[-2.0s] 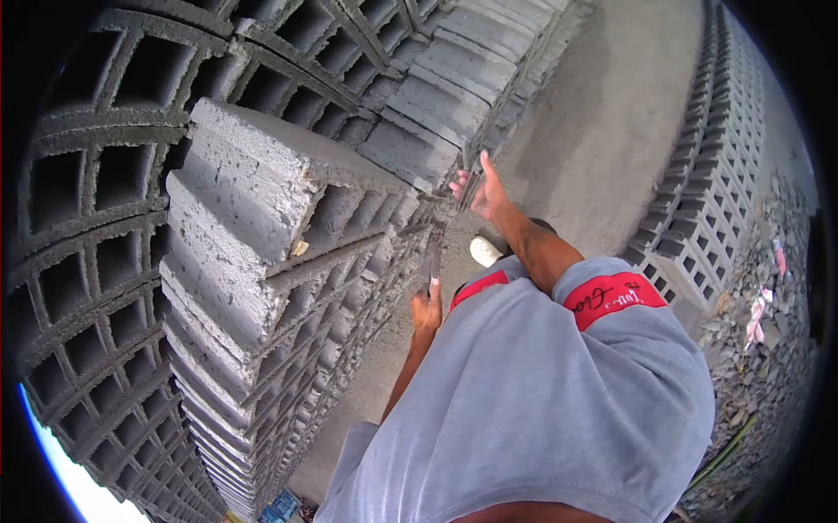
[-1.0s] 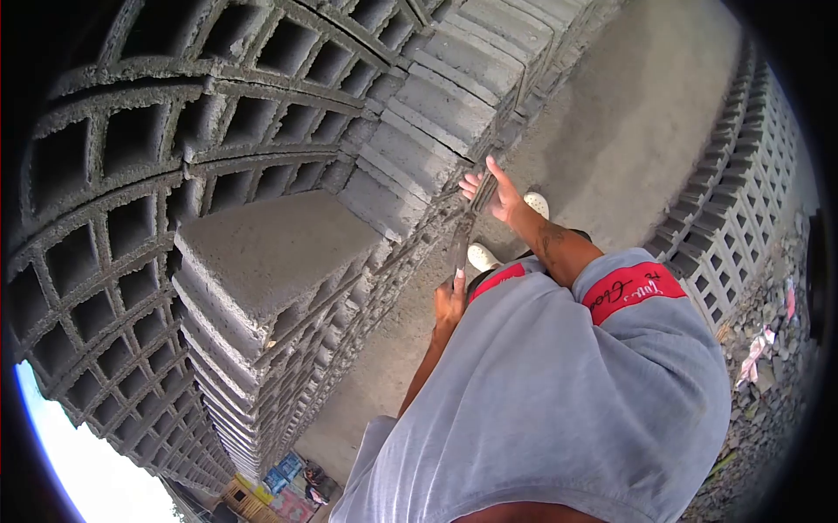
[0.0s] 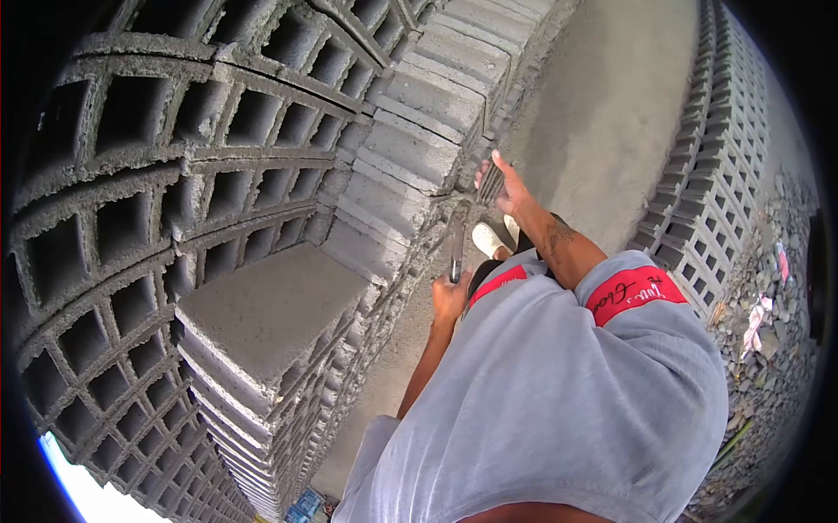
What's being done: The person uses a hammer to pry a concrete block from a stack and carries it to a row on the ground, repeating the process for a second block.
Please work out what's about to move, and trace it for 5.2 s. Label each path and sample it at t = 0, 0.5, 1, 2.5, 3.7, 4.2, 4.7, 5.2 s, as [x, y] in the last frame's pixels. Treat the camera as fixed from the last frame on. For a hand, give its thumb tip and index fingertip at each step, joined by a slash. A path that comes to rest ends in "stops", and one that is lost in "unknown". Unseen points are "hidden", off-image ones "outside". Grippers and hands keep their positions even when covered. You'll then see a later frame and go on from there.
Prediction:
claw hammer: [456, 248] [424, 222] [482, 190] [484, 235] [553, 277] [563, 263] [624, 253] [612, 199]
bundle of thin grey block-mould plates: [490, 184] [481, 151] [497, 153] [586, 222] [665, 297] stops
left hand: [470, 268]/[462, 280] [456, 189]/[450, 198] [507, 210]/[502, 223] [482, 259]/[468, 259] [543, 300]/[536, 304] [554, 292]/[548, 296] [620, 278]/[604, 273] [611, 215]/[598, 219]
right hand: [495, 152]/[485, 164] [499, 107]/[485, 117] [521, 95]/[507, 107] [621, 212]/[621, 216] [717, 332]/[713, 330] [707, 333]/[713, 331] [640, 347]/[636, 345] [740, 232]/[726, 231]

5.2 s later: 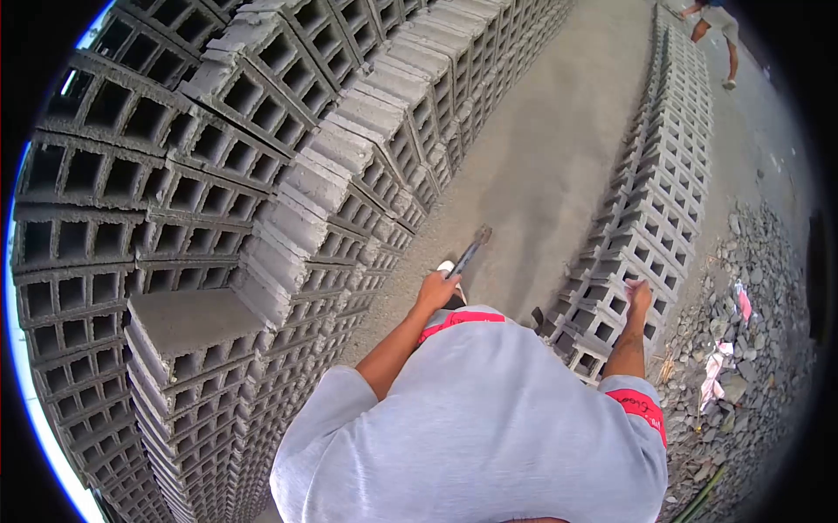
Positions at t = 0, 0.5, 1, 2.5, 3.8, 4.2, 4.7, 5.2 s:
claw hammer: [462, 261] [350, 143] [379, 140] [426, 165] outside [448, 94] [454, 14] [485, 60]
bundle of thin grey block-mould plates: hidden hidden hidden [445, 102] [483, 65] [479, 54] [492, 51] [493, 36]
left hand: [457, 276]/[450, 282] [361, 161]/[368, 172] [381, 132]/[379, 152] [441, 175]/[438, 189] outside [461, 104]/[456, 115] [470, 11]/[467, 14] [495, 63]/[492, 73]
right hand: [646, 277]/[629, 280] [439, 136]/[437, 147] [415, 105]/[402, 135] [454, 75]/[439, 98] [500, 41]/[473, 60] [494, 32]/[469, 51] [505, 34]/[489, 46] [499, 16]/[481, 38]

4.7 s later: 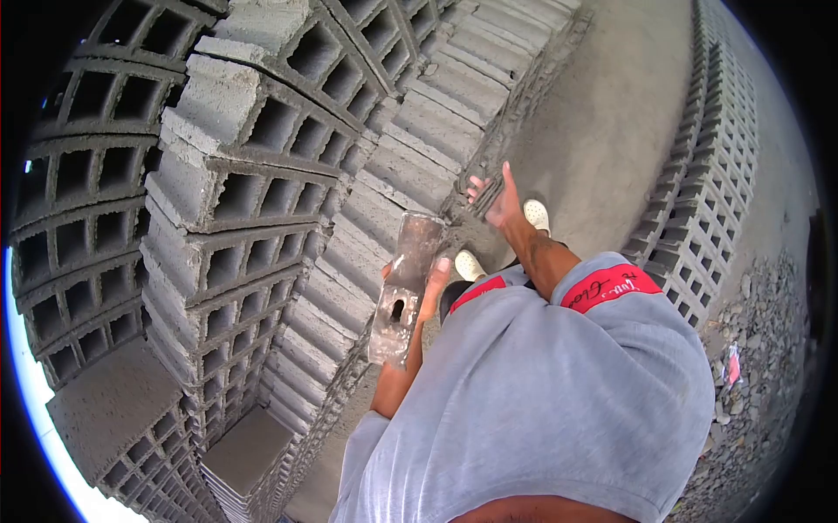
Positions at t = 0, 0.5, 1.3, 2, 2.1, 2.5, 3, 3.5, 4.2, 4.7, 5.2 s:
claw hammer: [407, 290] [474, 222] [491, 244] [488, 177] [502, 202] [544, 90] [530, 163] [610, 9] [530, 75] [529, 164] [517, 173]
bundle of thin grey block-mould plates: [487, 197] [494, 156] [512, 156] [517, 111] [520, 107] [543, 93] [550, 70] [562, 54] [560, 51] [605, 105] [676, 194]
left hand: [436, 262]/[430, 275] [486, 237]/[480, 252] [505, 259]/[500, 271] [508, 192]/[504, 204] [525, 212]/[525, 226] [559, 77]/[561, 86] [552, 179]/[546, 193] outside/[592, 2] [543, 87]/[535, 97] [538, 183]/[524, 187] [515, 190]/[502, 186]
right hand: [509, 165]/[484, 180] [504, 120]/[475, 151] [524, 119]/[494, 146] [529, 81]/[499, 107] [530, 79]/[502, 104] [551, 68]/[524, 87] [558, 51]/[533, 67] [579, 39]/[549, 51] [574, 36]/[548, 44] [601, 93]/[592, 101] [666, 182]/[663, 193]

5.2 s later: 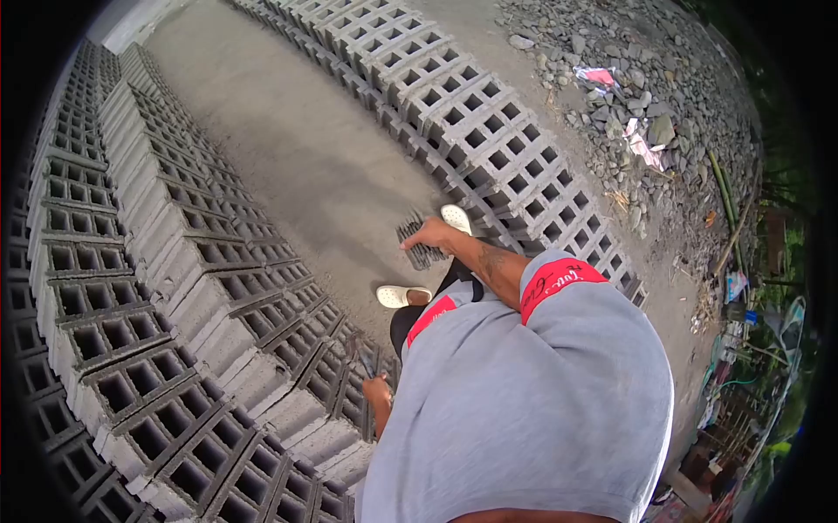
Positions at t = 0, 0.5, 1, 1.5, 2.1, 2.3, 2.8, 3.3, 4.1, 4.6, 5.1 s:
claw hammer: [367, 363] [397, 328] [408, 320] [411, 315] [396, 271] [395, 276] [389, 295] [317, 305] [277, 307] [129, 298] [240, 270]
bundle of thin grey block-mould plates: [422, 242] [526, 151] [544, 123] [539, 123] [538, 130] [538, 130] [538, 130] hidden hidden hidden hidden
bundle of thin grey block-mould plates: hidden hidden hidden hidden hidden hidden hidden hidden hidden [209, 241] [218, 221]
left hand: [382, 374]/[376, 381] [419, 342]/[413, 343] [431, 331]/[432, 340] [436, 331]/[437, 338] [418, 290]/[414, 293] [417, 294]/[412, 298] [410, 300]/[406, 314] [330, 309]/[340, 317] [279, 299]/[306, 297] [121, 258]/[144, 271] [244, 262]/[269, 252]
right hand: [405, 251]/[416, 242] [521, 159]/[517, 159] [557, 114]/[557, 110] [556, 107]/[561, 96] [536, 150]/[545, 137] [516, 176]/[522, 168] [474, 117]/[484, 128] [292, 204]/[298, 201] [204, 260]/[232, 288] [187, 217]/[211, 252] [193, 201]/[215, 233]

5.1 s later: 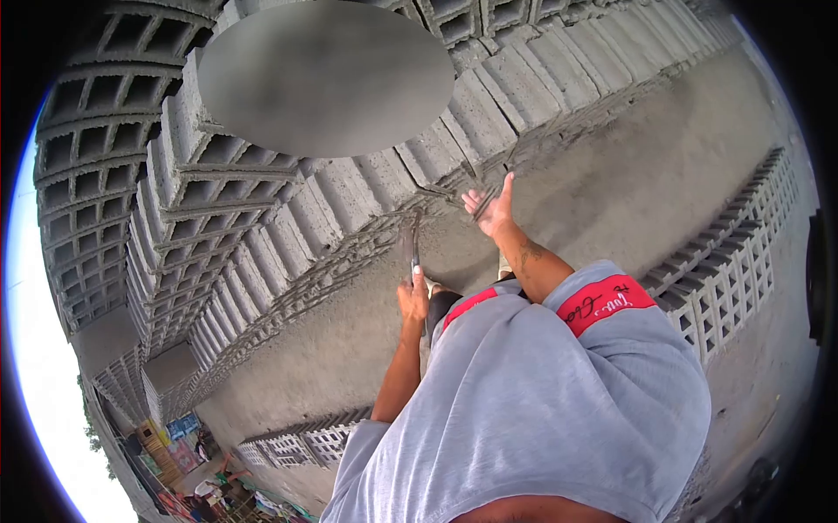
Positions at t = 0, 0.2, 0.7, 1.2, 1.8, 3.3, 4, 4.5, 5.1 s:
claw hammer: [411, 255] [424, 216] [454, 230] [486, 167] [535, 194] [597, 133] [595, 129] [640, 100] [567, 179]
bundle of thin grey block-mould plates: [483, 203] [500, 189] [506, 169] [545, 165] [574, 146] [623, 108] [628, 112] [629, 107] [646, 145]
left hand: [415, 267]/[423, 290] [425, 245]/[443, 258] [451, 244]/[436, 259] [487, 195]/[486, 201] [539, 205]/[536, 236] [607, 123]/[593, 137] [601, 138]/[594, 159] [669, 112]/[638, 108] [567, 190]/[555, 214]
right hand: [514, 176]/[474, 190] [541, 167]/[499, 173] [544, 144]/[502, 153] [581, 148]/[542, 143] [594, 120]/[568, 132] [654, 97]/[614, 96] [654, 96]/[618, 94] [657, 95]/[618, 94] [658, 128]/[639, 130]

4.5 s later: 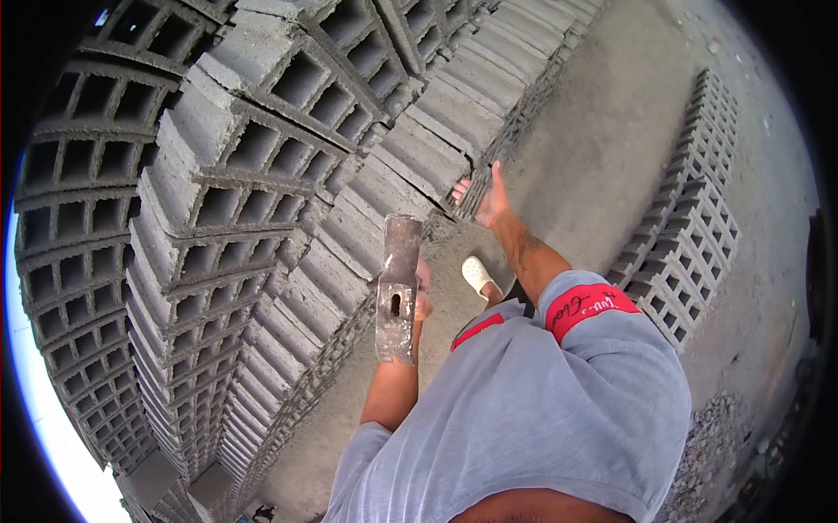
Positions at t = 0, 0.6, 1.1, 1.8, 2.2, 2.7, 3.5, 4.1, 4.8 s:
claw hammer: [399, 290] [428, 302] [454, 285] [547, 274] [545, 270] [541, 263] [535, 226] [583, 235] [552, 158]
bundle of thin grey block-mould plates: [474, 194] [503, 227] [633, 281] [711, 335] [700, 336] [694, 329] hidden hidden hidden
left hand: [422, 301]/[417, 277] [428, 316]/[426, 338] [452, 295]/[436, 309] [556, 270]/[542, 289] [559, 266]/[545, 287] [538, 267]/[527, 294] [546, 245]/[529, 256] [558, 148]/[553, 165] [576, 168]/[578, 187]
right hand: [501, 162]/[462, 180] [510, 205]/[495, 211] [631, 274]/[629, 269] [716, 331]/[710, 333] [713, 346]/[719, 358] [702, 352]/[710, 360] [606, 201]/[603, 206] [505, 114]/[487, 148] [528, 102]/[514, 124]

